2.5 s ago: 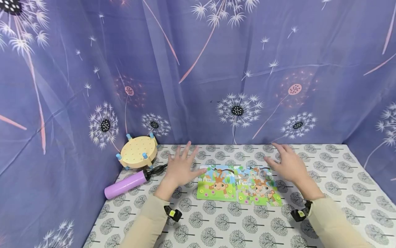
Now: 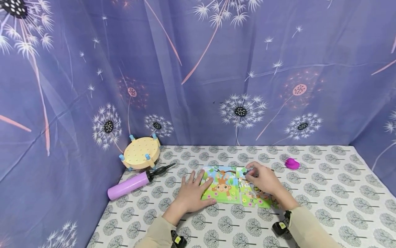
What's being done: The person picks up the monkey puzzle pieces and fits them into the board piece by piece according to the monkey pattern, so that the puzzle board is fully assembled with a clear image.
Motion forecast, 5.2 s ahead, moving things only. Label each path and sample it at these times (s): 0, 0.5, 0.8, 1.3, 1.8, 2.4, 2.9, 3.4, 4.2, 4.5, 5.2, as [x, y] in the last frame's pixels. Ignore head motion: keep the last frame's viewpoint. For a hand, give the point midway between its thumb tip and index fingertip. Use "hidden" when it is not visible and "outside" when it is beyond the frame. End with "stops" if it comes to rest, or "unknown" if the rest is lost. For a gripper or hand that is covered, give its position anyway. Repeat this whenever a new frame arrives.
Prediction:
sky and leaves corner puzzle piece: [243, 172] [241, 173] [240, 171] [225, 170] [211, 171] stops
right hand: [248, 173] [246, 173] [247, 170] [231, 167] [218, 168] [216, 169] [228, 166] [252, 165] [260, 172] stops

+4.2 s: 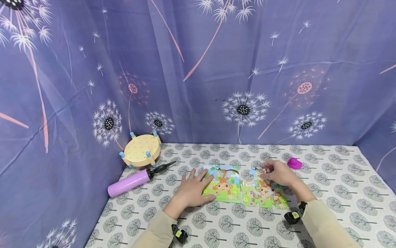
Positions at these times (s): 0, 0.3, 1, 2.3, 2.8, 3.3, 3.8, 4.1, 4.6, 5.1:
sky and branch edge puzzle piece: [257, 172] [257, 172] [257, 171] [253, 168] [235, 169] [223, 170] stops
right hand: [262, 172] [262, 172] [262, 171] [260, 167] [243, 168] [229, 170] [228, 170] [227, 170] [234, 169] [261, 168]

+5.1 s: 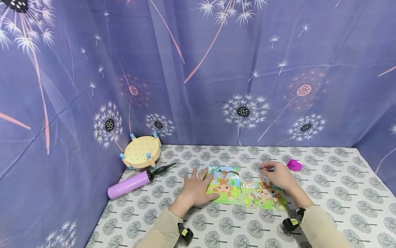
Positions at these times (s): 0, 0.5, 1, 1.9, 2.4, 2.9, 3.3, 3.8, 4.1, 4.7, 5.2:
curved branch corner puzzle piece: [271, 175] [271, 174] [271, 174] [270, 172] [264, 171] [241, 172] [233, 174] stops
left hand: [218, 183] [226, 186] [229, 187] unknown
right hand: [261, 170] [273, 173] [274, 174] [275, 169] [268, 167] [246, 169] [238, 171] [236, 171] [236, 171] [236, 171] [248, 177]

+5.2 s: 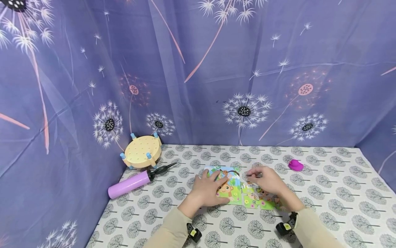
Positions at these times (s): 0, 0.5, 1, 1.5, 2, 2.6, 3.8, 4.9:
small animal edge puzzle piece: [248, 185] [249, 186] [249, 186] [249, 186] [249, 187] [248, 184] [213, 181] [211, 181]
left hand: [231, 188] [230, 188] [224, 188] [219, 188] [216, 188] [214, 187] unknown
right hand: [249, 177] [252, 188] [252, 188] [254, 187] [255, 187] [254, 182] [219, 183] [224, 182]

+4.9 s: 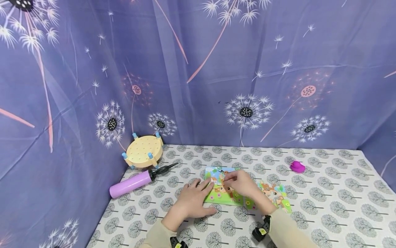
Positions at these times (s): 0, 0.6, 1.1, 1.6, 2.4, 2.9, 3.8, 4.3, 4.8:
right hand: [226, 183] [252, 179] [267, 185] [267, 190] [269, 192] [269, 191] [265, 188] stops

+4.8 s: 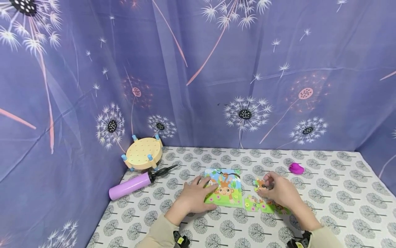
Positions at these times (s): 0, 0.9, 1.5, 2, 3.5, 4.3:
monkey face center puzzle piece: [262, 186] [258, 186] [234, 187] [224, 186] stops
right hand: [263, 188] [260, 180] [239, 182] [228, 181] [263, 179] [280, 191]

